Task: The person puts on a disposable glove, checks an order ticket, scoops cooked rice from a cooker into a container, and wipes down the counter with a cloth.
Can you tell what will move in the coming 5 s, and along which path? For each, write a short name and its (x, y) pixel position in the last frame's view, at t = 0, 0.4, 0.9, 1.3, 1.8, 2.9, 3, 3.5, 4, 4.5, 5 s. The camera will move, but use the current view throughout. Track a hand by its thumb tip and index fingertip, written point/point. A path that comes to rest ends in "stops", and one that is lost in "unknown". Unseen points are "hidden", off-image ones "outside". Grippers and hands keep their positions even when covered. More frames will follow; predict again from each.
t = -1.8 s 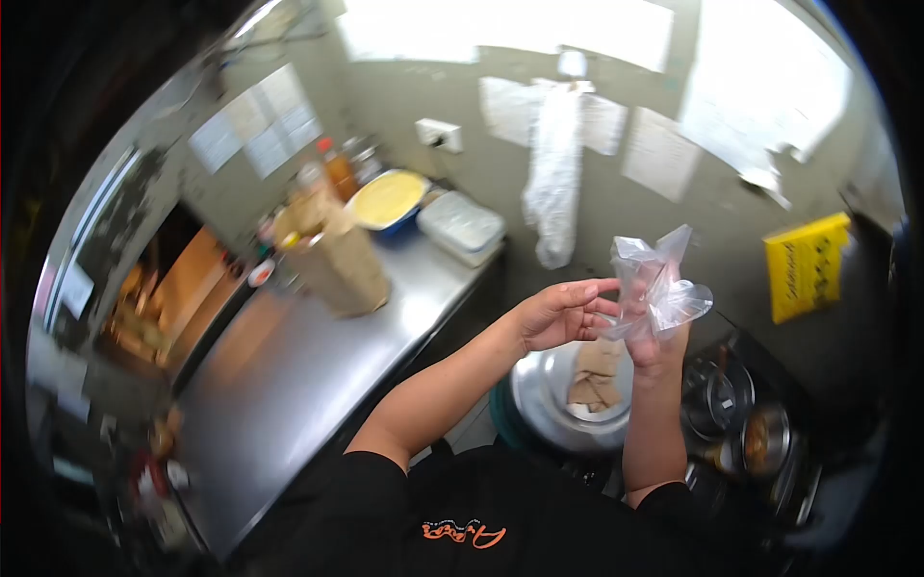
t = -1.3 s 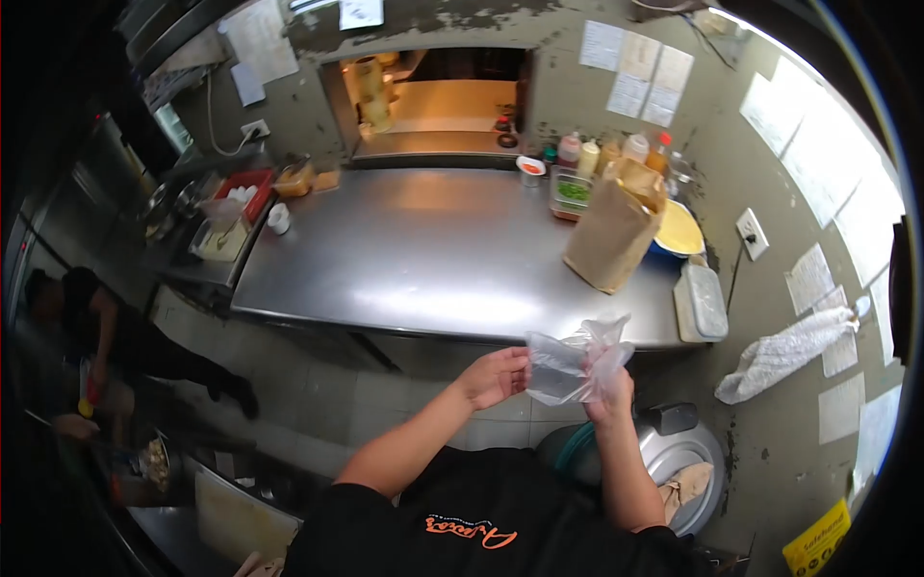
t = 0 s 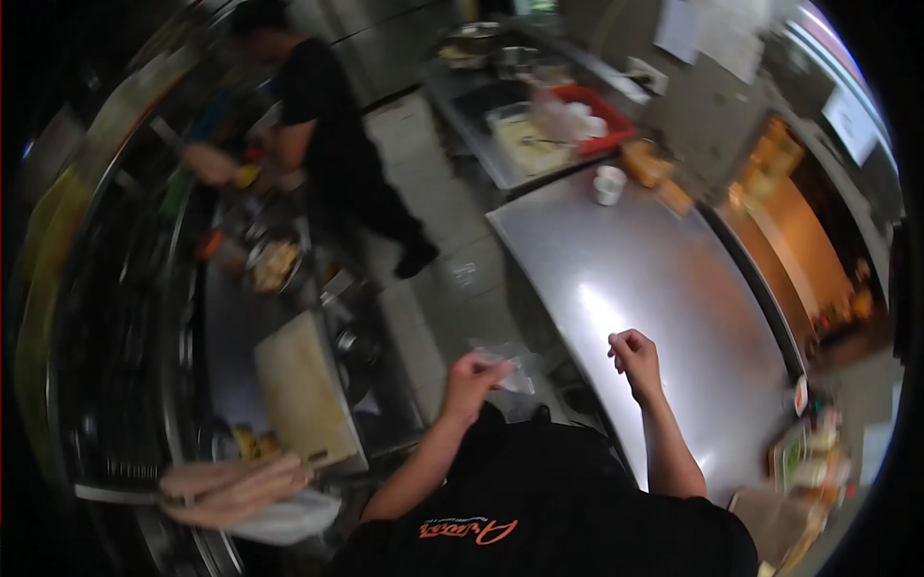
left hand: (504, 363)/(498, 366) (500, 352)/(499, 365) (535, 336)/(531, 340) (540, 334)/(537, 334) (546, 284)/(545, 284) (579, 320)/(570, 323) (574, 325)/(565, 325) (587, 338)/(576, 337) (563, 311)/(560, 308) (549, 383)/(543, 381) (443, 466)/(438, 470)
right hand: (611, 343)/(609, 345) (544, 358)/(553, 361) (566, 340)/(555, 346) (547, 313)/(531, 302) (575, 223)/(546, 209) (586, 226)/(537, 221) (596, 226)/(545, 223) (583, 232)/(545, 224) (511, 289)/(498, 293) (501, 346)/(500, 347) (475, 450)/(436, 451)

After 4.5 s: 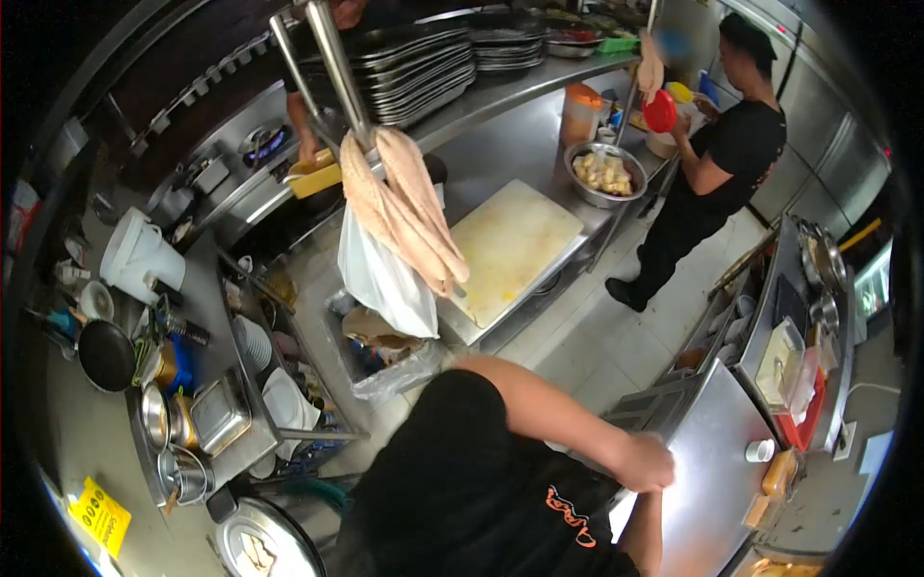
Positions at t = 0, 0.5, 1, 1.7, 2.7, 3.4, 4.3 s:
small white cup: (756, 452) (756, 452) (756, 452) (756, 452) (768, 469) stops
handwritten order ticket: hidden hidden hidden hidden hidden outside (711, 564)
left hand: (654, 491)/(651, 485) (475, 405)/(467, 401) (576, 346)/(573, 348) (724, 441)/(737, 421) (757, 475)/(771, 447) (705, 518)/(712, 515) (716, 558)/(709, 557)
right hand: (656, 434)/(642, 429) (643, 479)/(608, 442) (673, 502)/(663, 506) (629, 529)/(612, 533) (749, 551)/(744, 524) outside outside

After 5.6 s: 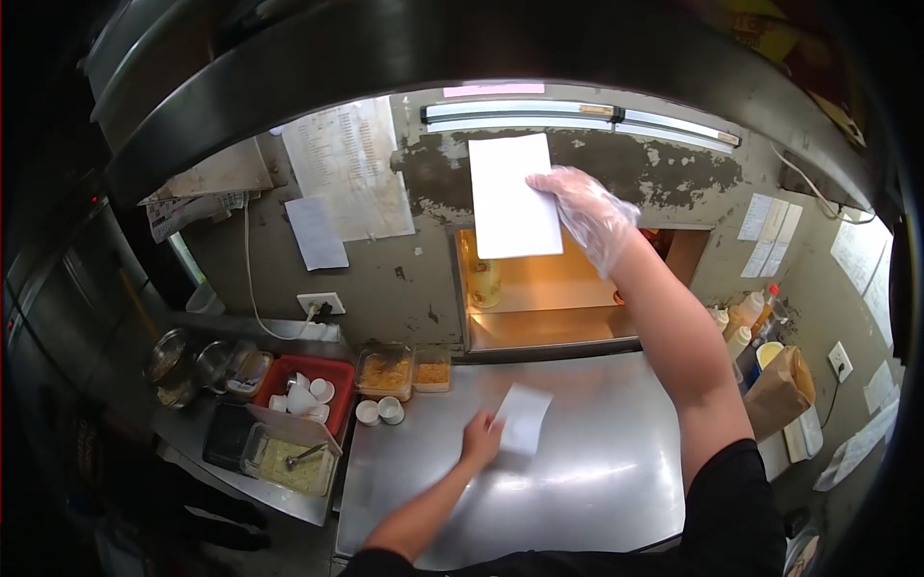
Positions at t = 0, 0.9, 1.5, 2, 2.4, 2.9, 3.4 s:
handwritten order ticket: (521, 420) (479, 514) (553, 507) (520, 540) (529, 514) stops
left hand: (501, 422)/(494, 422) (461, 519)/(457, 515) (537, 507)/(531, 503) (507, 533)/(501, 521) (511, 508)/(506, 505) (517, 510)/(512, 508) (510, 512)/(504, 509)
right hand: (531, 177)/(527, 180) (538, 445)/(534, 436) (554, 516)/(554, 510) (531, 544)/(537, 539) (566, 518)/(568, 515) (541, 523)/(547, 513) (564, 514)/(569, 512)

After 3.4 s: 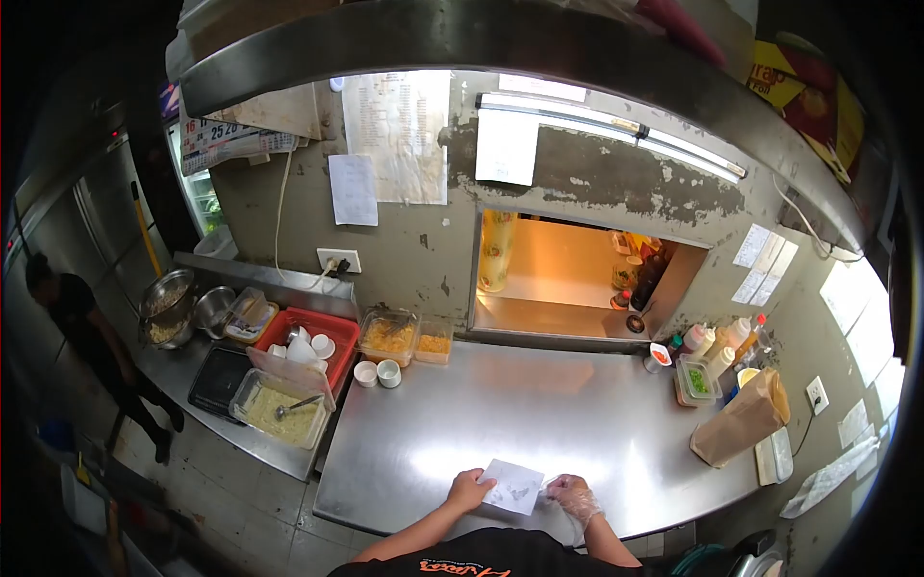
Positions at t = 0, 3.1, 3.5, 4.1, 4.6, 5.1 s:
left hand: (495, 483)/(489, 481) (509, 502)/(485, 493) outside outside outside outside
right hand: (547, 490)/(551, 490) (875, 153)/(867, 138) (700, 399)/(686, 383) outside outside (275, 568)/(267, 561)

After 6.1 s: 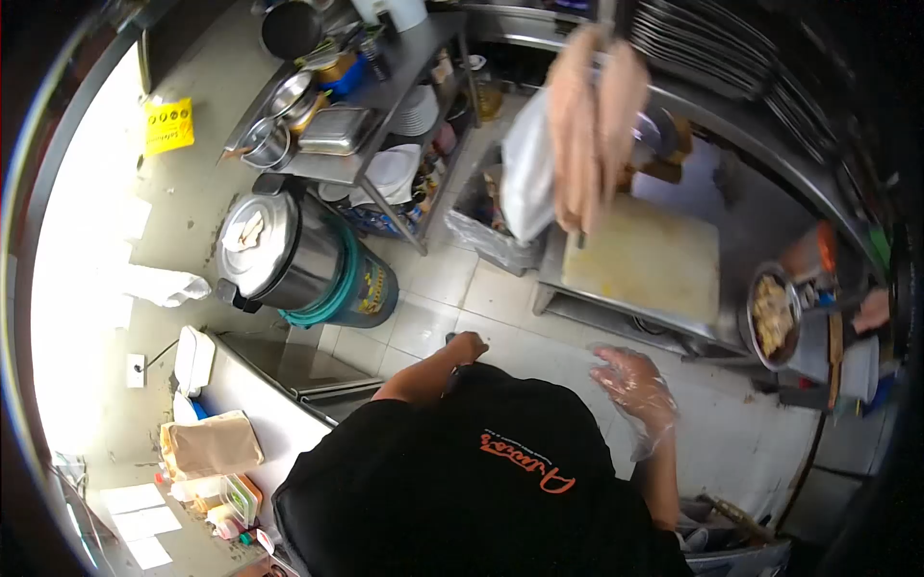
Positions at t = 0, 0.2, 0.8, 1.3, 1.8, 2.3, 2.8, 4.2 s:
white serving dish: hidden hidden hidden hidden (444, 121) (490, 83) (302, 173) (195, 337)
white towel: (163, 286) (163, 286) (163, 286) (163, 286) (163, 286) (163, 286) (163, 286) (127, 279)
left hand: (483, 351)/(480, 350) (412, 322)/(411, 326) (361, 289)/(363, 292) (335, 267)/(336, 278) (341, 221)/(341, 227) (360, 127)/(361, 127) (270, 191)/(276, 191) (183, 339)/(176, 349)
right hand: (597, 372)/(600, 353) (476, 309)/(482, 294) (420, 144)/(427, 144) (426, 107)/(431, 109) (450, 107)/(452, 106) (475, 45)/(481, 41) (286, 114)/(290, 117) (153, 293)/(153, 295)

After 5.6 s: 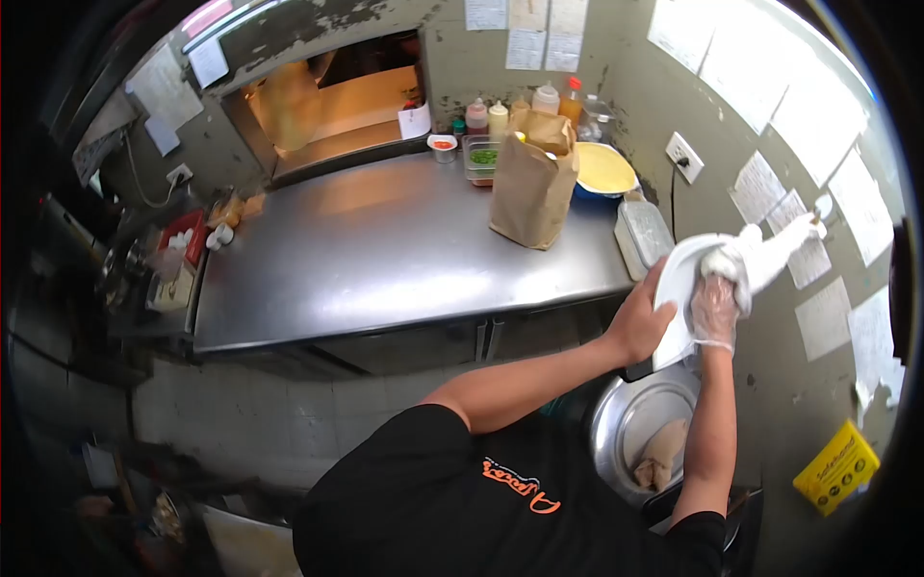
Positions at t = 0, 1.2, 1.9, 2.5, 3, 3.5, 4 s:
white serving dish: (684, 296) (434, 263) (436, 264) (431, 268) (435, 278) (454, 302) (467, 302)
white towel: (754, 260) (741, 279) stops
folded tan cloth: (661, 454) (661, 454) (661, 454) (661, 454) (661, 454) (663, 402) (587, 220)
left hand: (669, 305)/(668, 259) (404, 142)/(398, 145) (393, 106)/(389, 105) (409, 236)/(407, 233) (404, 265)/(414, 260) (431, 322)/(434, 316) (436, 308)/(443, 308)
right hand: (702, 280)/(711, 258) (463, 262)/(477, 268) (493, 268)/(504, 277) (592, 349)/(618, 320) (618, 342)/(636, 350) (653, 414)/(672, 405) (606, 338)/(624, 350)

